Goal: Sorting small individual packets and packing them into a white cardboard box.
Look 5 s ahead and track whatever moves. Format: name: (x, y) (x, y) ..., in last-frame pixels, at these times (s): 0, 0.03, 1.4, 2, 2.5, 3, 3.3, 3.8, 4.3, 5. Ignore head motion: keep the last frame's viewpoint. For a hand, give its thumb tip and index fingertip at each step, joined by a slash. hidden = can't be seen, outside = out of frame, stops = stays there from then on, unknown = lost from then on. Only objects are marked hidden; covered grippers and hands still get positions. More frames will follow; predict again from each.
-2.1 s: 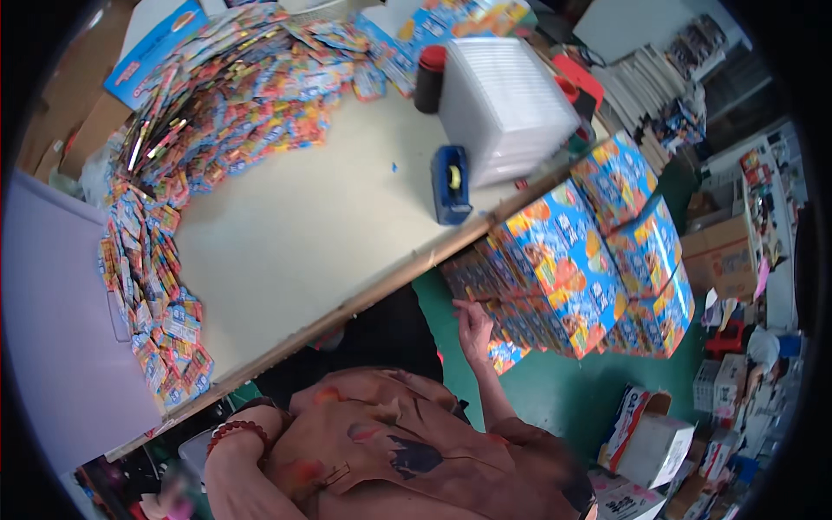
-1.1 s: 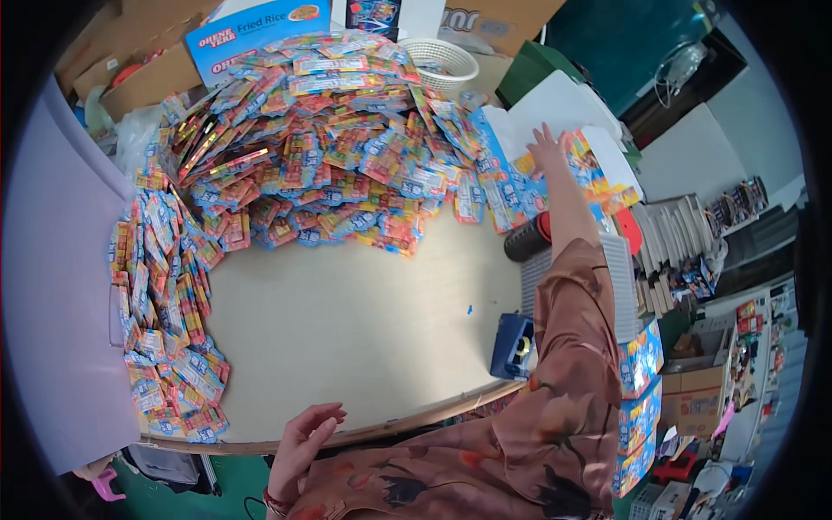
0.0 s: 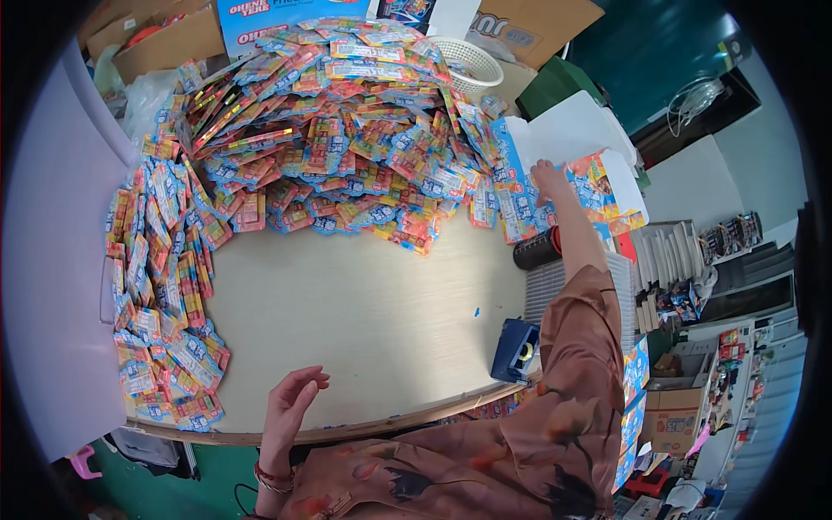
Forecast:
white cardboard box with colorful print: (562, 182) (561, 183) (331, 350) (338, 355) (334, 327) (331, 312) (323, 308) stops
clear ribbed plastic tray: (614, 299) (614, 299) (614, 299) (614, 299) (614, 299) (614, 299) (614, 299) (614, 299) (599, 302) (683, 200)
right hand: (540, 208)/(533, 171) (539, 206)/(531, 170) (362, 317)/(356, 311) (357, 337)/(400, 299) (410, 292)/(410, 281) (340, 318)/(338, 313) (334, 335)/(335, 328) (601, 346)/(606, 340) (604, 339)/(608, 337) (715, 206)/(721, 193)

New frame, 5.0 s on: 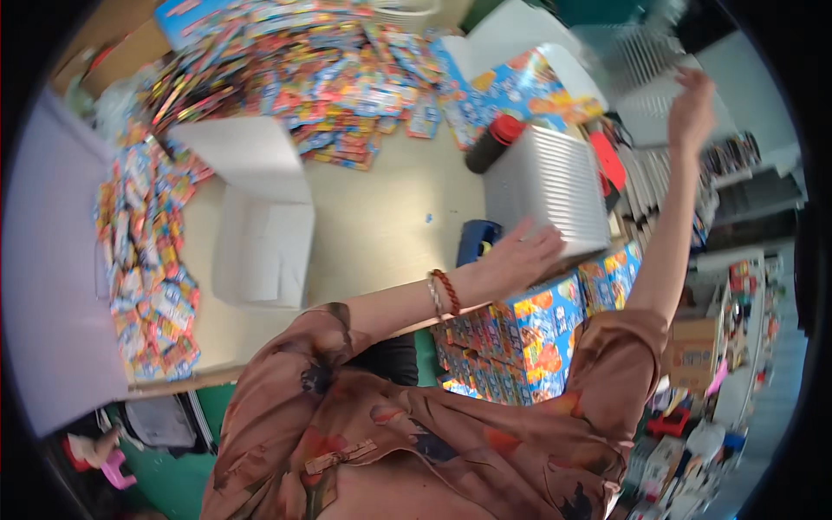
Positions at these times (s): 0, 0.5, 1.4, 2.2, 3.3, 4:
white cardboard box with colorful print: (263, 221) (263, 221) (357, 213) (429, 183) stops
clear ribbed plastic tray: (646, 81) (272, 241) (344, 243) (411, 211) stops
left hand: (542, 271)/(560, 245) (286, 268)/(232, 219) (308, 296)/(300, 254) (247, 181)/(243, 159) (199, 105)/(185, 64) (198, 90)/(183, 62)
right hand: (685, 84)/(687, 69) (367, 204)/(353, 195) (391, 233)/(404, 204) (289, 166)/(292, 151) (205, 96)/(207, 79) (222, 97)/(240, 80)

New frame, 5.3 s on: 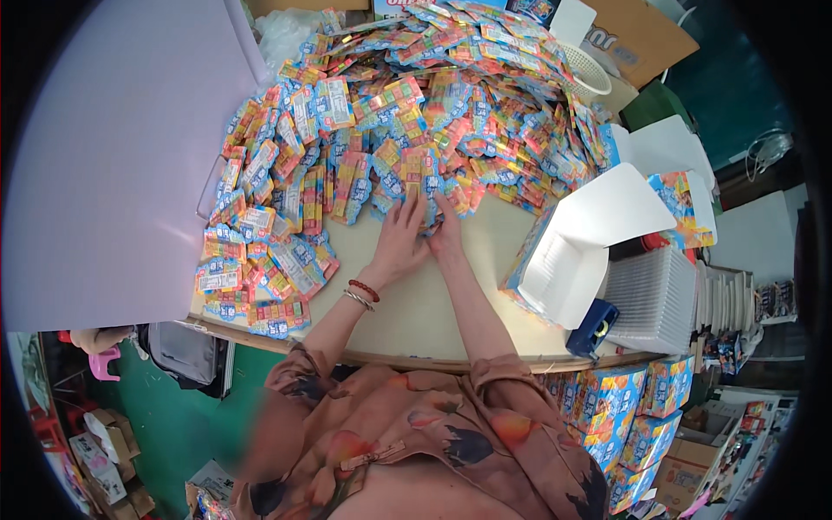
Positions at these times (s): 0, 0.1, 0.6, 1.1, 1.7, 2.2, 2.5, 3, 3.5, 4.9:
bunch of colorful candy packets: (419, 182) (412, 188) (416, 196) (422, 194) (403, 230) (389, 261) (394, 265) (413, 273) (404, 293) (400, 309)
left hand: (421, 233)/(424, 195) (414, 226)/(399, 188) (393, 196)/(385, 195) (415, 167)/(399, 164) (393, 205)/(384, 194) (386, 227)/(358, 216) (395, 230)/(365, 214) (427, 264)/(413, 219) (420, 283)/(410, 242) (404, 307)/(416, 245)
right hand: (439, 194)/(433, 189) (435, 192)/(429, 188) (435, 195)/(429, 190) (452, 178)/(445, 172) (436, 221)/(437, 207) (425, 291)/(422, 292) (426, 305)/(434, 310) (441, 280)/(437, 283) (471, 306)/(463, 253) (481, 337)/(463, 308)

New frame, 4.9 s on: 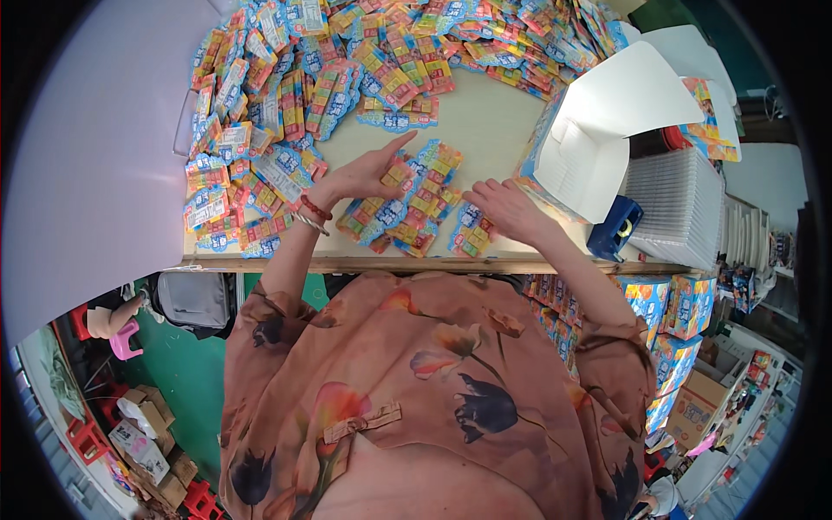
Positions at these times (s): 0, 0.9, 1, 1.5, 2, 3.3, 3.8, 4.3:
bunch of colorful candy packets: (400, 205) (404, 202) (405, 205) (406, 208) (432, 220) (428, 212) stops
left hand: (405, 202)/(412, 136) (408, 197)/(415, 146) (410, 204)/(417, 146) (390, 229)/(396, 155) (394, 245)/(431, 185) (402, 235)/(409, 172) (396, 241)/(408, 191) (397, 243)/(387, 190)
right hand: (494, 235)/(472, 201) (477, 192)/(445, 144) (475, 195)/(439, 147) (503, 199)/(502, 175) (439, 152)/(438, 136) (487, 219)/(486, 198) (520, 155)/(517, 144) (448, 260)/(448, 187)

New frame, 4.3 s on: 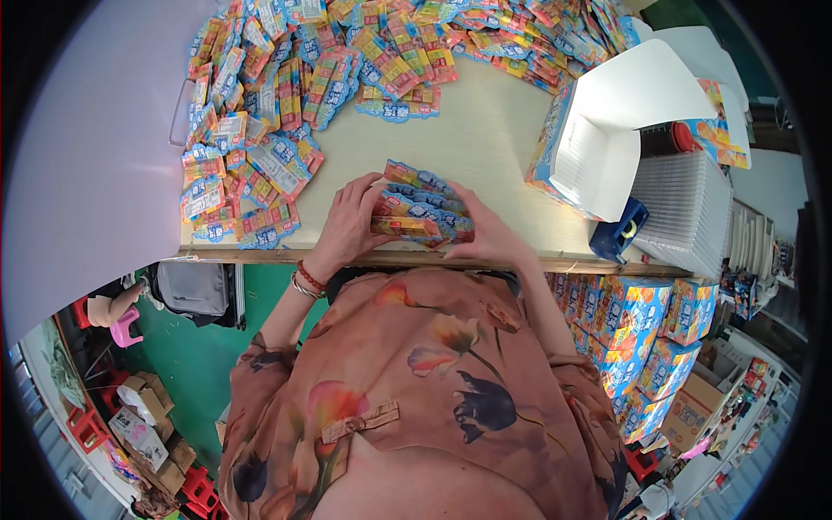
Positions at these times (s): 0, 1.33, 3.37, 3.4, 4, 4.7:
bunch of colorful candy packets: (422, 208) (409, 186) (420, 178) (420, 177) (402, 198) (408, 196)
left hand: (395, 236)/(384, 183) (373, 227)/(367, 215) (411, 201)/(379, 125) (411, 201)/(380, 127) (393, 221)/(374, 179) (399, 218)/(378, 180)
right hand: (446, 255)/(448, 181) (436, 222)/(441, 173) (468, 179)/(462, 146) (467, 177)/(460, 146) (441, 97)/(454, 87) (428, 60)/(435, 56)

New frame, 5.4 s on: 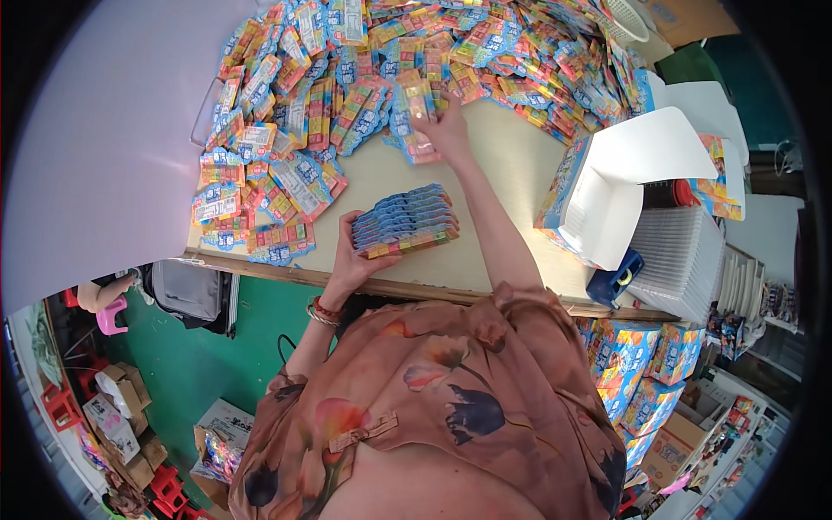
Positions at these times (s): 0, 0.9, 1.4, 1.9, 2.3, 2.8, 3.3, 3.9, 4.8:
bunch of colorful candy packets: (406, 221) (412, 237) (419, 238) (425, 232) (428, 240) stops
colorful candy packet: (416, 120) (441, 186) (440, 212) (428, 210) (432, 217) stops
left hand: (400, 260)/(367, 214) (393, 272)/(384, 213) (410, 268)/(397, 212) (414, 262)/(382, 180) (413, 270)/(387, 193) (412, 268)/(399, 208) (406, 275)/(395, 198) (408, 278)/(385, 190) (411, 269)/(395, 201)
right hand: (417, 115)/(435, 103) (434, 209)/(430, 191) (504, 199)/(486, 196) (488, 225)/(455, 200) (483, 237)/(471, 199) (459, 190)/(450, 179) (474, 250)/(469, 211) (470, 244)/(467, 213) (466, 240)/(473, 211)

